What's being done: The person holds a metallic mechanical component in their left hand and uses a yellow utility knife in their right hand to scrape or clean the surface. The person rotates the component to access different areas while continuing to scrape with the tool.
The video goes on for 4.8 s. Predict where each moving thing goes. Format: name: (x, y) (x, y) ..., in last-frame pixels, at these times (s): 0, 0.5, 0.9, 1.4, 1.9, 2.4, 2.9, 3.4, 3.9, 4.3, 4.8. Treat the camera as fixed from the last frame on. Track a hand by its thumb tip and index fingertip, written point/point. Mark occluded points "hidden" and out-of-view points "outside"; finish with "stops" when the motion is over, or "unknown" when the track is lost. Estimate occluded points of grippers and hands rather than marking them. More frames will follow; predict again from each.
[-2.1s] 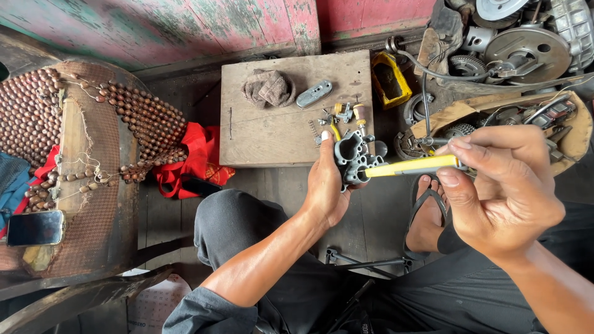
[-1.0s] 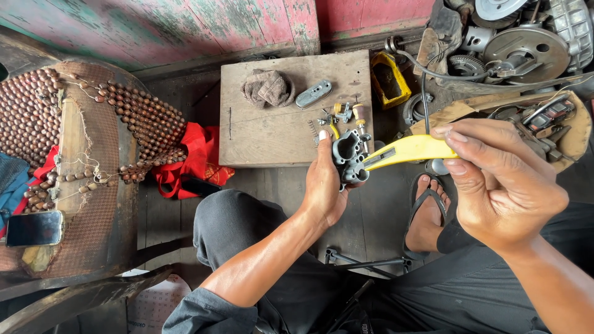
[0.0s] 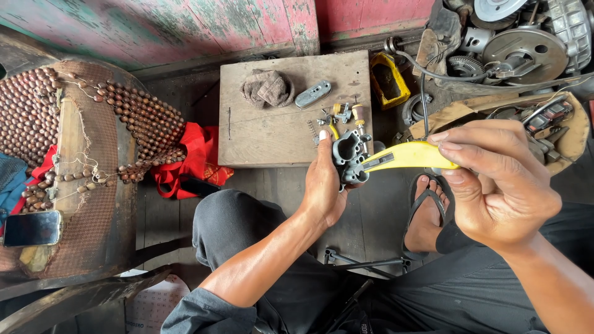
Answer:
yellow and gray utility knife: (411, 156) (419, 172) (413, 154) (412, 170) (414, 155) (417, 172) (412, 157) (414, 163) (423, 171) (417, 160) (413, 162)
left hand: (323, 133)/(354, 148) (322, 132)/(354, 145) (322, 132)/(354, 146) (320, 132)/(351, 144) (322, 132)/(354, 147) (322, 132)/(353, 144) (323, 132)/(354, 148) (323, 132)/(356, 147) (326, 132)/(357, 135) (326, 131)/(357, 144) (324, 131)/(358, 144)
right hand: (452, 165)/(448, 151) (445, 165)/(477, 146) (457, 166)/(450, 143) (436, 177)/(455, 152) (454, 165)/(444, 144) (439, 169)/(458, 154) (455, 166)/(439, 142) (446, 179)/(449, 156) (448, 168)/(476, 143) (450, 169)/(456, 145) (459, 164)/(453, 146)

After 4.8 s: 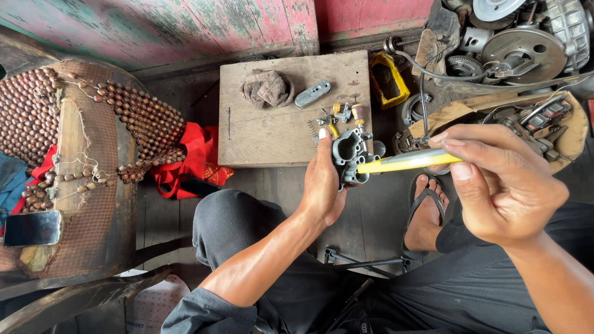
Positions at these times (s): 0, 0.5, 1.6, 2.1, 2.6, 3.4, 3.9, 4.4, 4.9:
right hand: (458, 162)/(451, 145) (459, 160)/(460, 134) (457, 162)/(453, 153) (463, 168)/(465, 153) (468, 167)/(455, 163) (454, 163)/(462, 141) (462, 163)/(458, 156) (453, 171)/(468, 168) (456, 174)/(460, 162)

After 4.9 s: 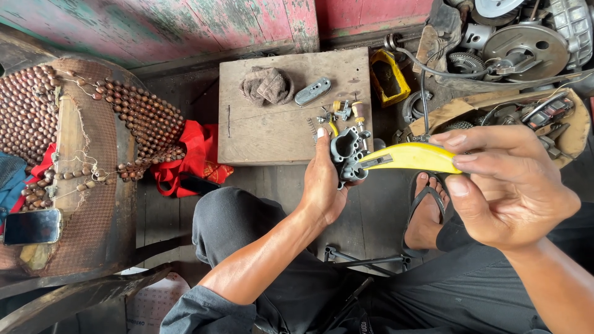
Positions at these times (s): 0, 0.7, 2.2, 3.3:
right hand: (456, 172)/(461, 160) (465, 165)/(460, 148) (460, 160)/(459, 154) (459, 176)/(455, 162)

